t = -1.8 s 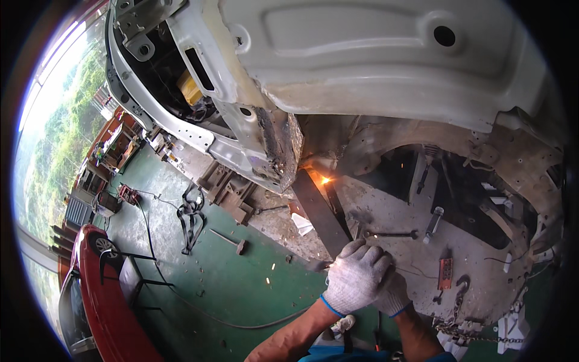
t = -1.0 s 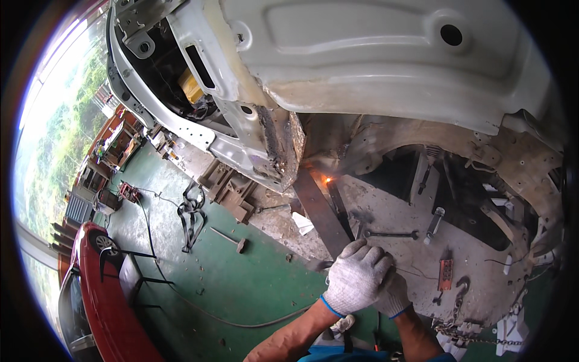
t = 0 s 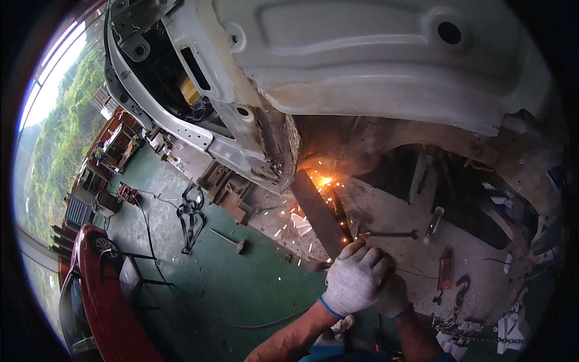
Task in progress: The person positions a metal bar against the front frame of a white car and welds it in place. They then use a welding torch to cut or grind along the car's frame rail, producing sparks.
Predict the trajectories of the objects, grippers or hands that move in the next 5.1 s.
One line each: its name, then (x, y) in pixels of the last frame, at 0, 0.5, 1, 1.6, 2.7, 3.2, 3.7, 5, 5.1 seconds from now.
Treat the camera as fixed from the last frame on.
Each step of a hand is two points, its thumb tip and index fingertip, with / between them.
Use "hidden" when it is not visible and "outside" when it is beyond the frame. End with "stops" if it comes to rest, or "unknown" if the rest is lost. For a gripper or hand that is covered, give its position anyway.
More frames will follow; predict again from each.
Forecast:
MIG welding torch with red handle: (340, 214) (341, 214) (340, 214) (367, 227) (381, 322) (366, 313) (370, 333) (351, 254) (351, 254)
left hand: (388, 275)/(388, 263) (389, 274)/(389, 261) (390, 274)/(389, 262) (389, 274)/(389, 263) (316, 327)/(316, 324) (323, 314)/(324, 308) (323, 300)/(321, 296) (329, 302)/(329, 298) (328, 302)/(329, 298)
right hand: (367, 286)/(374, 278) (368, 287)/(376, 279) (367, 281)/(373, 277) (382, 289)/(390, 274) (373, 339)/(366, 342) (359, 322)/(368, 318) (354, 336)/(359, 330) (345, 264)/(360, 258) (345, 263)/(360, 257)

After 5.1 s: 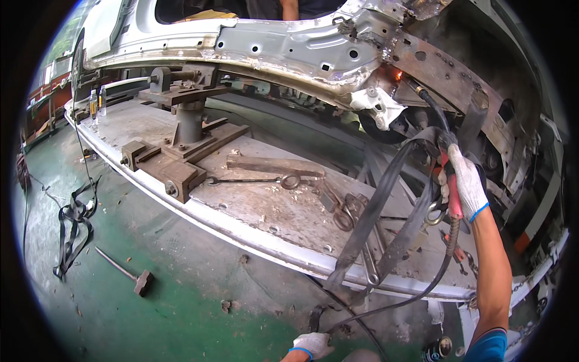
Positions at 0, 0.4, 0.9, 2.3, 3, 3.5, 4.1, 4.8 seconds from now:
left hand: (334, 350)/(325, 347) (333, 355)/(327, 352) outside/(327, 361) outside outside outside outside outside

